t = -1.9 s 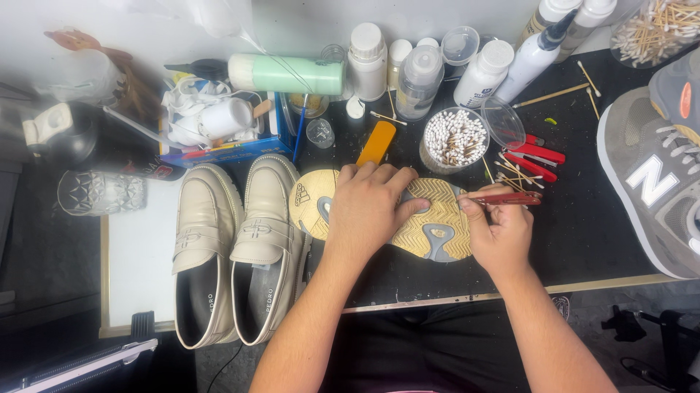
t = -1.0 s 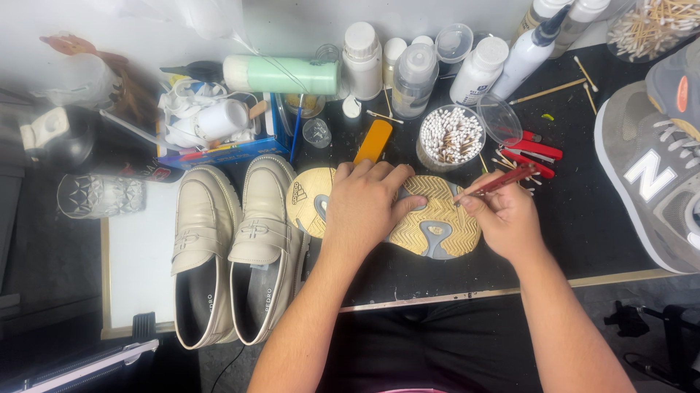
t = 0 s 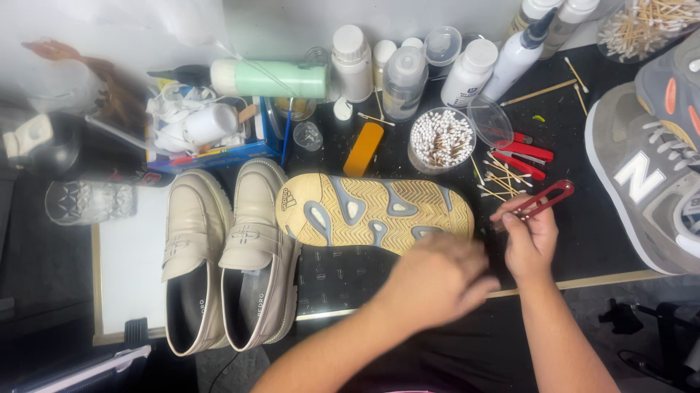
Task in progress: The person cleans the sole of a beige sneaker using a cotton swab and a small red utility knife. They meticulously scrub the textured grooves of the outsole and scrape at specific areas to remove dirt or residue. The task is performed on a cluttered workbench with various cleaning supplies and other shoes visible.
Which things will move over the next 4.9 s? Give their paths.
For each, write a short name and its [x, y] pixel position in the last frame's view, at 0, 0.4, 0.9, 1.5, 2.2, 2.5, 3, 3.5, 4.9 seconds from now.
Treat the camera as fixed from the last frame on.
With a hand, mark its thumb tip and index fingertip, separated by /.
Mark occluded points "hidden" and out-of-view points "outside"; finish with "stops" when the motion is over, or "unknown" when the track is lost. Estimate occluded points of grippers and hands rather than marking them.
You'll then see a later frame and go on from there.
beige sneaker with tan and grey sole: [374, 213] [369, 214] [371, 225] [372, 236] [370, 232] [374, 230] stops
red thread snips: [535, 204] [523, 200] [551, 202] [556, 214] stops
wooden cotton swab: hidden hidden hidden hidden [482, 143] [463, 210] [464, 194] [466, 194] [474, 191]
left hand: [486, 287]/[474, 260] [432, 186]/[406, 180] [389, 181]/[364, 184] [374, 242]/[364, 192] [354, 260]/[353, 191] [383, 244]/[354, 176] [414, 69]/[401, 33] [407, 69]/[396, 46] [409, 68]/[398, 45]
right hand: [509, 217]/[511, 208] [513, 202]/[513, 196] [544, 210]/[566, 193] [446, 131]/[447, 120] [505, 145]/[506, 142] [486, 199]/[483, 196] [491, 191]/[488, 189] [493, 190]/[490, 190] [502, 187]/[499, 188]

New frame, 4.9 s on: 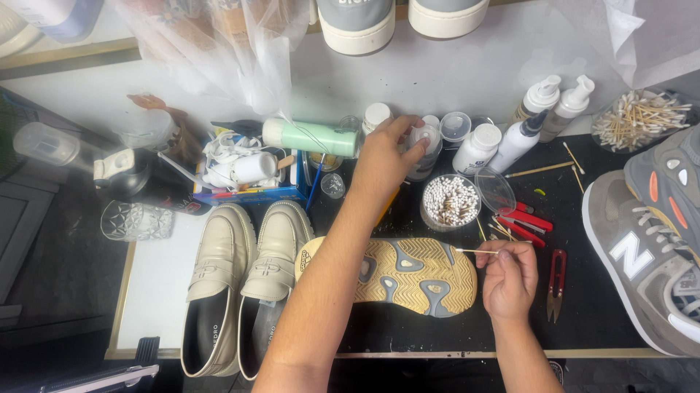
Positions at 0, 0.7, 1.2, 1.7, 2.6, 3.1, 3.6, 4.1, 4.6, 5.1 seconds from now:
beige sneaker with tan and grey sole: [386, 274] [386, 274] [385, 273] [381, 283] [382, 283] [383, 283] [381, 282] [379, 287] stops
wooden cotton swab: [478, 251] [482, 248] [485, 246] [496, 244] [448, 148] [438, 139] [474, 168] [462, 263] stops
left hand: [427, 141]/[420, 123] [425, 138]/[414, 121] [399, 225]/[386, 225] [374, 245]/[365, 244] [380, 240]/[369, 247] [380, 241]/[368, 246] [380, 239]/[368, 242] stops
right hand: [504, 251]/[501, 251] [507, 250]/[504, 249] [511, 249]/[508, 249] [496, 248]/[506, 248] [453, 152]/[455, 147] [439, 146]/[440, 138] [461, 170]/[466, 166] [462, 259]/[469, 258] [455, 262]/[463, 259] [455, 262]/[463, 259]

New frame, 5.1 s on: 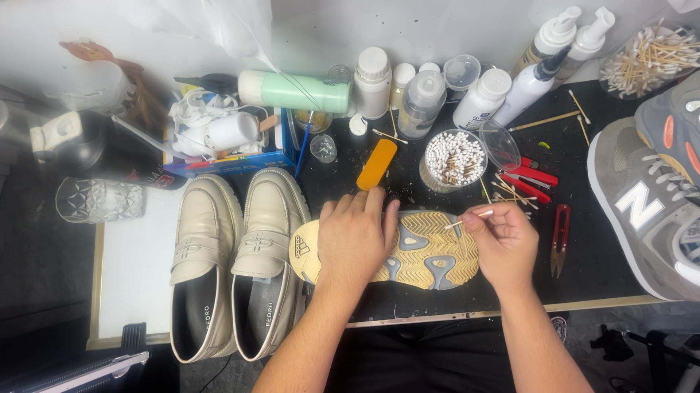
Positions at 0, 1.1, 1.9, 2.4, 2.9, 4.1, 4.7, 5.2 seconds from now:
wooden cotton swab: [469, 219] [472, 219] [470, 219] [462, 227] [466, 234] [469, 235] [471, 231] [472, 223]
right hand: [466, 217]/[475, 214] [469, 221]/[474, 214] [470, 219]/[473, 214] [461, 229]/[465, 220] [455, 229]/[463, 224] stops

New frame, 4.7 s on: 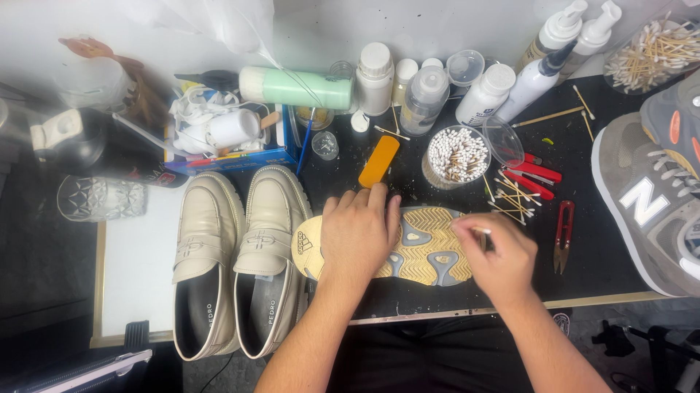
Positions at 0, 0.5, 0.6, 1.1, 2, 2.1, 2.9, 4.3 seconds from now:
wooden cotton swab: [472, 228] [474, 221] [465, 234] [468, 230] [471, 225] [468, 230] [470, 221] [505, 203]
right hand: [457, 225]/[461, 222] [456, 224]/[460, 221] [454, 226]/[458, 223] [455, 225]/[459, 222] [455, 225]/[459, 222] [454, 226]/[457, 222] [455, 224]/[458, 221] [503, 204]/[498, 197]

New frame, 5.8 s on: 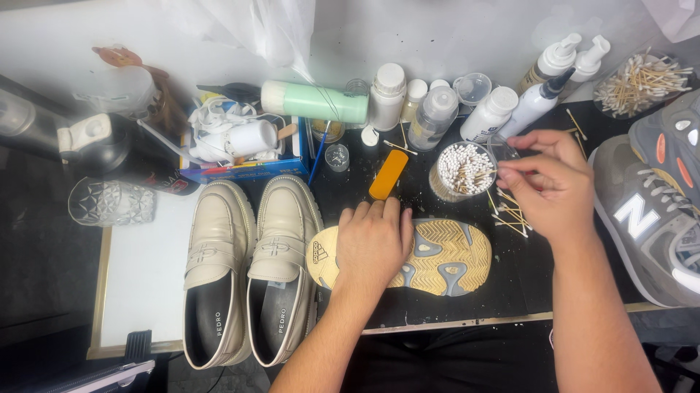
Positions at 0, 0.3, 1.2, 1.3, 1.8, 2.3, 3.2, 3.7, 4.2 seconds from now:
wooden cotton swab: [505, 169] [497, 152] [474, 103] [507, 146] [474, 245] [489, 239] stops
right hand: [505, 169]/[503, 161] [510, 103]/[507, 96] [503, 101]/[506, 103] [528, 138]/[533, 146] [490, 246]/[494, 243] [480, 239]/[484, 234] [473, 238]/[478, 234] stops

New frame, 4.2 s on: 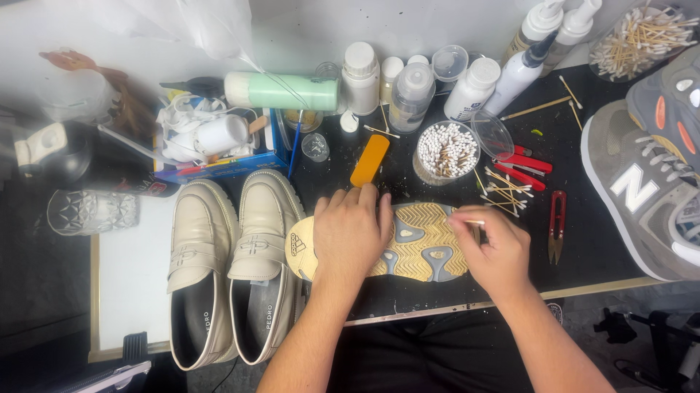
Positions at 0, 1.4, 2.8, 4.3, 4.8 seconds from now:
wooden cotton swab: [466, 221] [469, 216] [458, 208] [449, 88] [461, 216]
right hand: [451, 220]/[456, 215] [455, 222]/[461, 217] [450, 221]/[454, 214] [438, 98]/[444, 94] [454, 223]/[453, 215]

